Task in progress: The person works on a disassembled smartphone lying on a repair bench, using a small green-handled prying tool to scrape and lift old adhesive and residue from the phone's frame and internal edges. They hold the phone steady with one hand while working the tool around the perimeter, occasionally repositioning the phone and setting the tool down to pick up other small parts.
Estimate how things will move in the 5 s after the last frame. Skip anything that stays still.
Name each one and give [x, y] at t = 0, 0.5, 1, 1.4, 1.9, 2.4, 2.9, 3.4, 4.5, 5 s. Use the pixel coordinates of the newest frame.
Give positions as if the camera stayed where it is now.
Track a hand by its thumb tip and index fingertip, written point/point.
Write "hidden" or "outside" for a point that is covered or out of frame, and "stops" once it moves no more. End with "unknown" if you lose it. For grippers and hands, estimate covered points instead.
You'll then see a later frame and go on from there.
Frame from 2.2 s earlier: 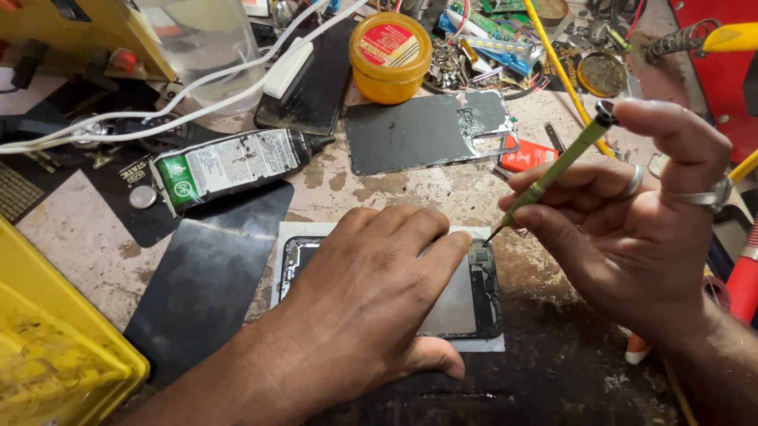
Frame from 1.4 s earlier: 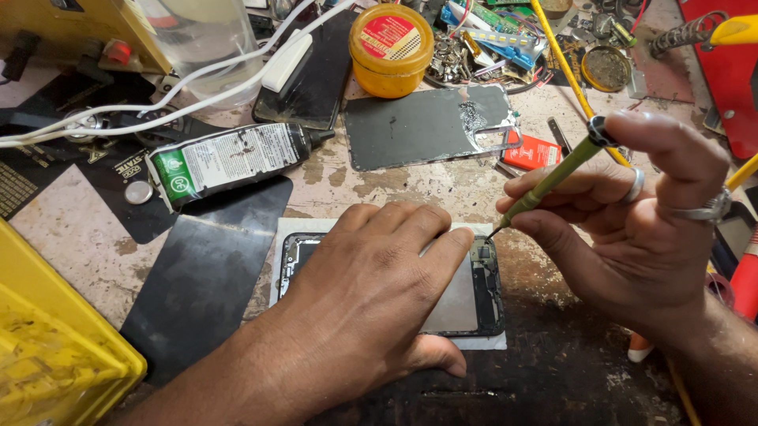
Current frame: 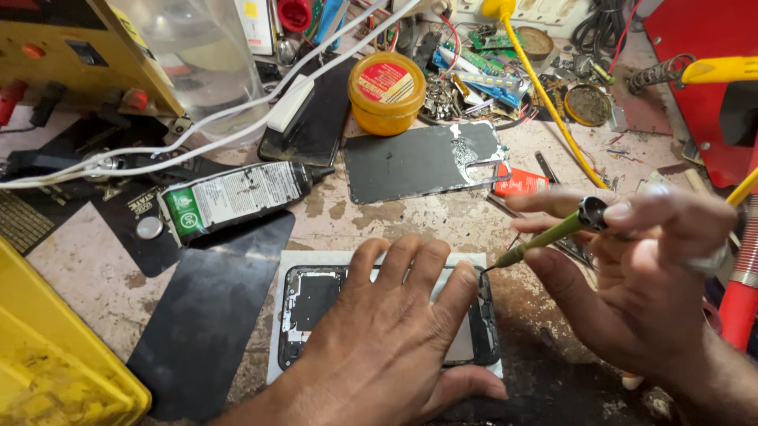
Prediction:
green-handled screwdriver tool: [546, 238] [550, 243] [533, 246] [546, 248] [535, 232] [525, 165] [497, 170] [535, 269] [534, 287] [530, 279]
left hand: [502, 397]/[467, 264] [494, 396]/[466, 269] [495, 397]/[466, 268] [496, 392]/[462, 270] [493, 386]/[462, 264] [488, 373]/[465, 255] [472, 365]/[455, 253] [471, 364]/[461, 220] [478, 371]/[464, 197] [480, 371]/[465, 192]
right hand: [551, 262]/[609, 223] [522, 279]/[567, 222] [518, 298]/[526, 254] [527, 277]/[569, 223] [512, 272]/[585, 206] [525, 185]/[518, 169] [475, 184]/[493, 175] [517, 286]/[521, 286] [521, 306]/[514, 289] [519, 293]/[511, 276]

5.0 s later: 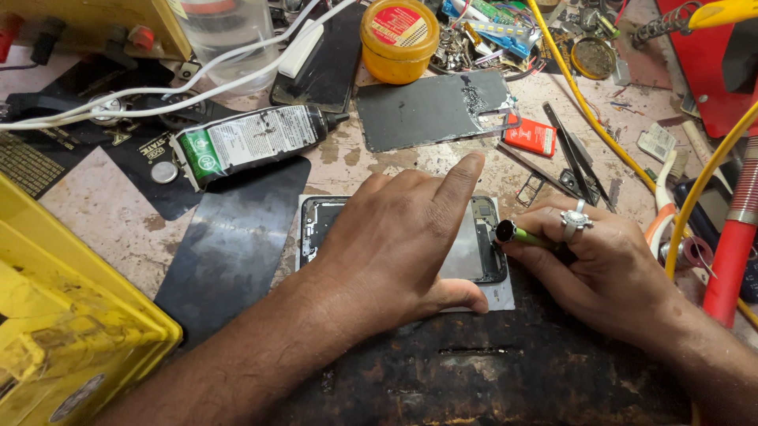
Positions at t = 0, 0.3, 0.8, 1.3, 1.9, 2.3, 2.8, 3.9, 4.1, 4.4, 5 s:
green-handled screwdriver tool: [527, 237] [526, 237] [597, 198] [587, 205] [574, 211] [575, 223] [561, 222] [548, 232] [546, 232] [536, 238] [578, 142]
left hand: [480, 321]/[469, 150] [481, 321]/[468, 151] [482, 323]/[468, 155] [482, 324]/[470, 156] [482, 325]/[469, 156] [479, 321]/[467, 160] [473, 316]/[472, 201] [467, 314]/[465, 206] [467, 315]/[467, 207] [463, 314]/[463, 208] [456, 301]/[454, 201]
right hand: [516, 250]/[509, 234] [517, 252]/[510, 232] [596, 202]/[607, 186] [583, 210]/[597, 187] [563, 238]/[626, 184] [550, 248]/[638, 190] [537, 256]/[555, 224] [526, 260]/[588, 211] [521, 263]/[601, 212] [511, 264]/[589, 219] [557, 174]/[638, 96]

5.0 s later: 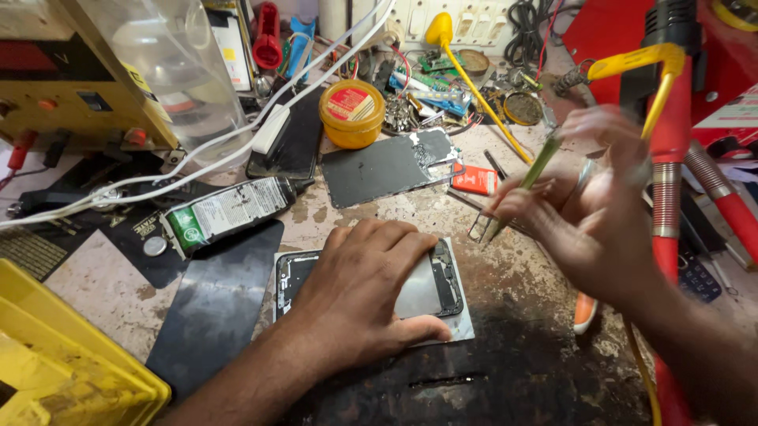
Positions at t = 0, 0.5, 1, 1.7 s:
green-handled screwdriver tool: [529, 178] [520, 165] [490, 177] [514, 208]
left hand: [445, 338]/[431, 241] [438, 312]/[417, 226] [374, 211]/[351, 170] [349, 194]/[345, 201]
right hand: [517, 207]/[570, 134] [506, 190]/[511, 176] [474, 191]/[476, 176] [499, 239]/[507, 212]

